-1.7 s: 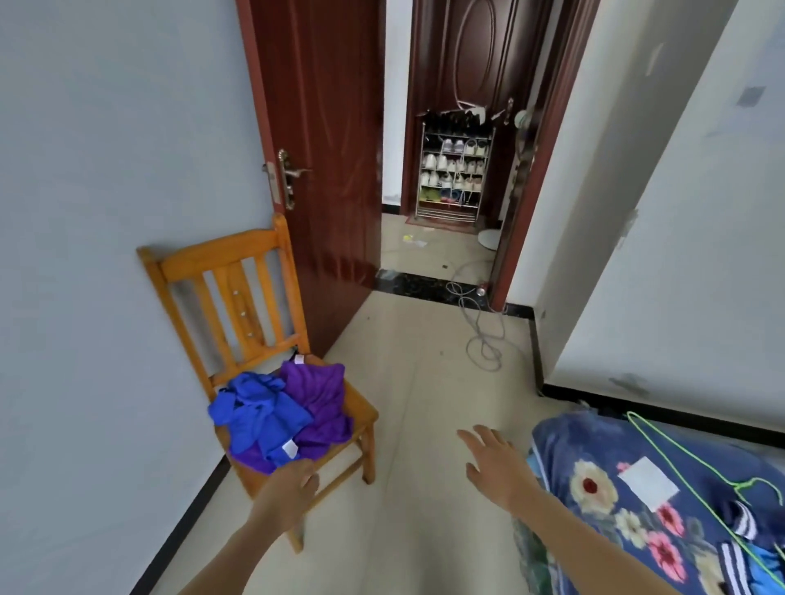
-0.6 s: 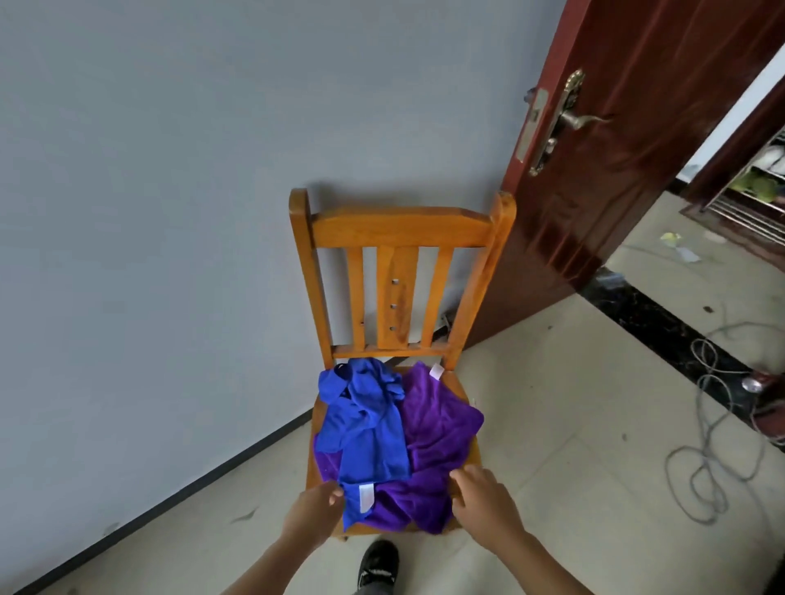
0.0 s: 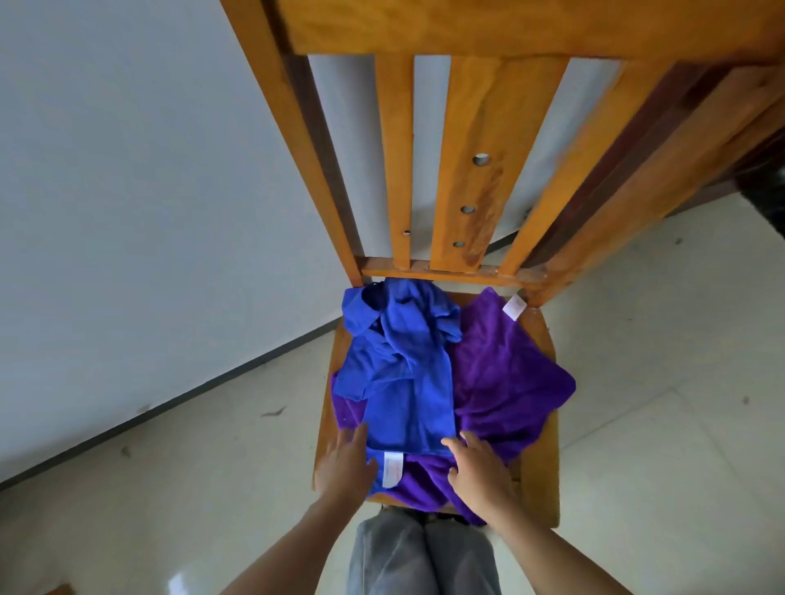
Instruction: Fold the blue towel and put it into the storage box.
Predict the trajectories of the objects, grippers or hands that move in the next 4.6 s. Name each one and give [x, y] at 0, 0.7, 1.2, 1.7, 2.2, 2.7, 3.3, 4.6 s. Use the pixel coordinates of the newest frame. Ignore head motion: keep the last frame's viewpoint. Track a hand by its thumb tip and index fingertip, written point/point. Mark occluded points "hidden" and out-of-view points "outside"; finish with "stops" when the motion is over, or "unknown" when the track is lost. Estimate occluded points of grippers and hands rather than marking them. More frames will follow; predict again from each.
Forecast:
blue towel: [400, 366] [403, 369] [401, 426] [395, 207] [459, 91] [289, 240] [339, 388] outside
left hand: [373, 451]/[364, 412] [402, 455]/[380, 402] [354, 383]/[363, 394] [67, 247]/[19, 279] unknown
right hand: [448, 461]/[439, 431] [446, 419]/[426, 413] [410, 269]/[375, 262] unknown

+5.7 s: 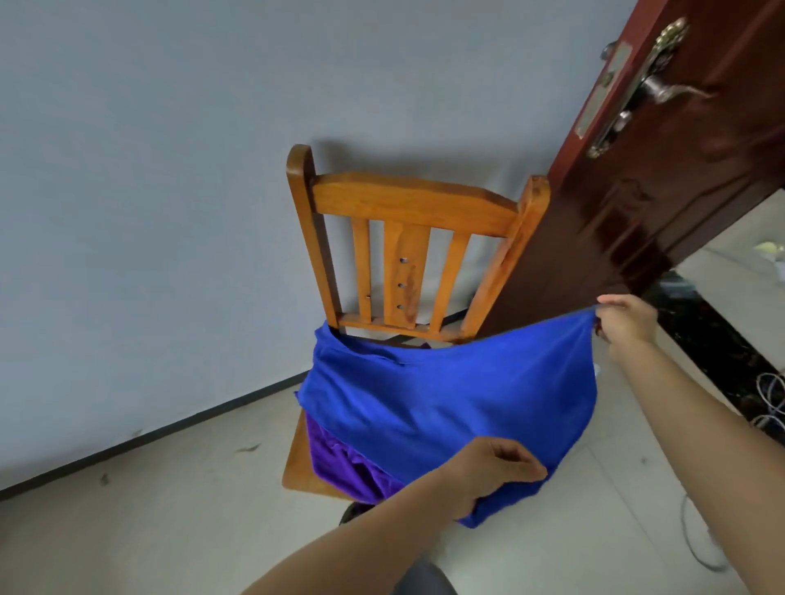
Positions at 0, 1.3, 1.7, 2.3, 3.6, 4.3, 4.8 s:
blue towel: [454, 399] [326, 407] [322, 404] [313, 390] [387, 417] stops
left hand: [540, 473]/[541, 477] [254, 390]/[261, 390] [253, 394]/[256, 395] [253, 391]/[254, 392] [327, 409]/[333, 409] [374, 371]/[375, 369] [369, 364]/[371, 365]
right hand: [600, 312]/[597, 293] [368, 349]/[366, 343] [336, 357]/[330, 359] [316, 326]/[321, 327] [488, 424]/[487, 432] [490, 416]/[486, 420] [485, 399]/[484, 399]

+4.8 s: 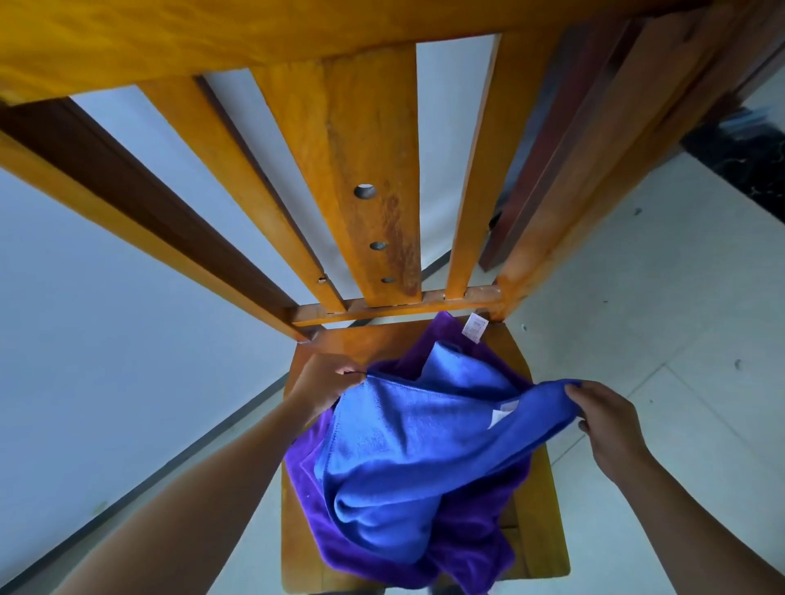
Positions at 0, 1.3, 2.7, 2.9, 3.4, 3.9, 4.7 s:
blue towel: [411, 448] hidden [403, 435] [401, 431] [403, 443] [396, 456] [397, 512]

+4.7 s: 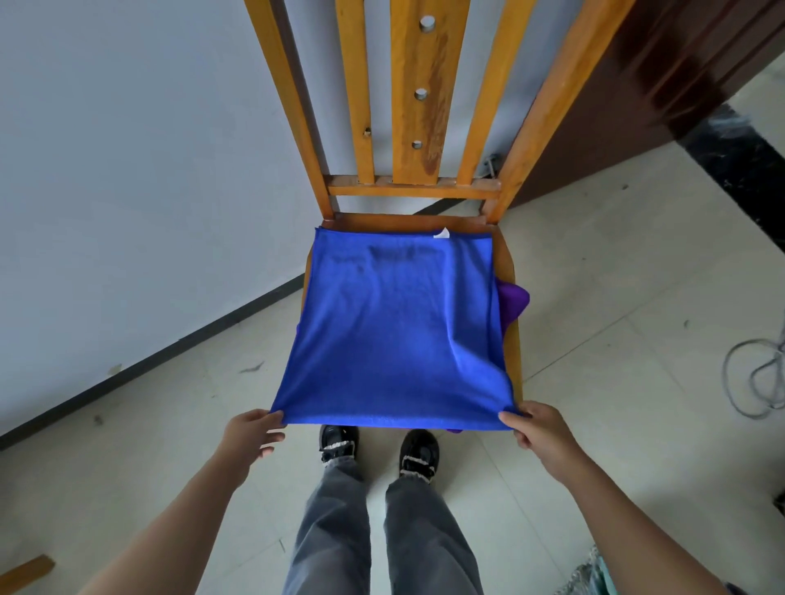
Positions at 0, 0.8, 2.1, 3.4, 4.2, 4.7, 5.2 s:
blue towel: [399, 331] [399, 351] [401, 288] [350, 280] [355, 273] [330, 232] [75, 397]
left hand: [281, 414]/[283, 419] [268, 437]/[269, 441] [318, 333]/[308, 317] [295, 331]/[295, 320] [325, 329]/[336, 299] [289, 291]/[295, 244] [69, 508]/[24, 429]
right hand: [502, 419]/[517, 423] [525, 438]/[534, 424] [485, 329]/[507, 330] [348, 328]/[353, 314] [381, 309]/[371, 308] [381, 287]/[348, 247] [196, 343]/[89, 350]

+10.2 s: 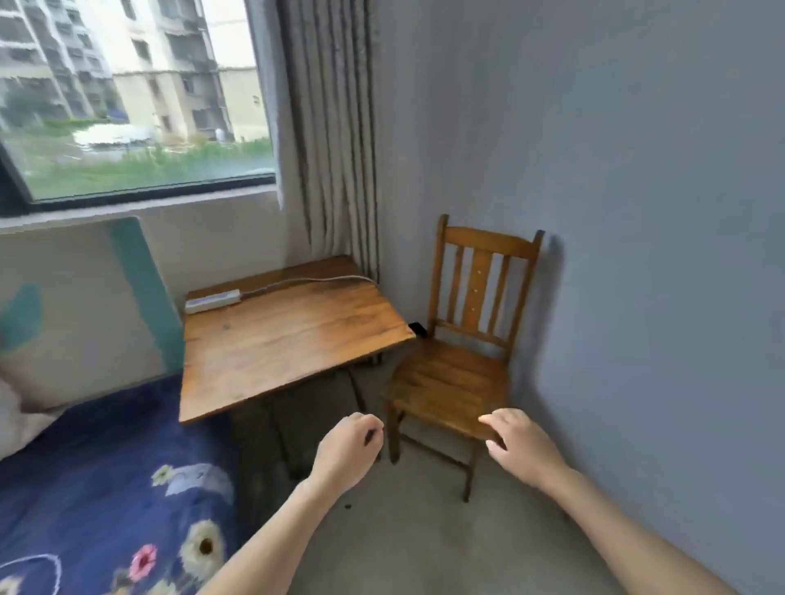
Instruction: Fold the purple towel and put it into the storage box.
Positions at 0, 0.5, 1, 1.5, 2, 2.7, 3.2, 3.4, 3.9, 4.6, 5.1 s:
left hand: [377, 421]/[383, 419] [669, 514]/[664, 523] outside outside outside outside outside unknown
right hand: [485, 435]/[477, 412] outside unknown

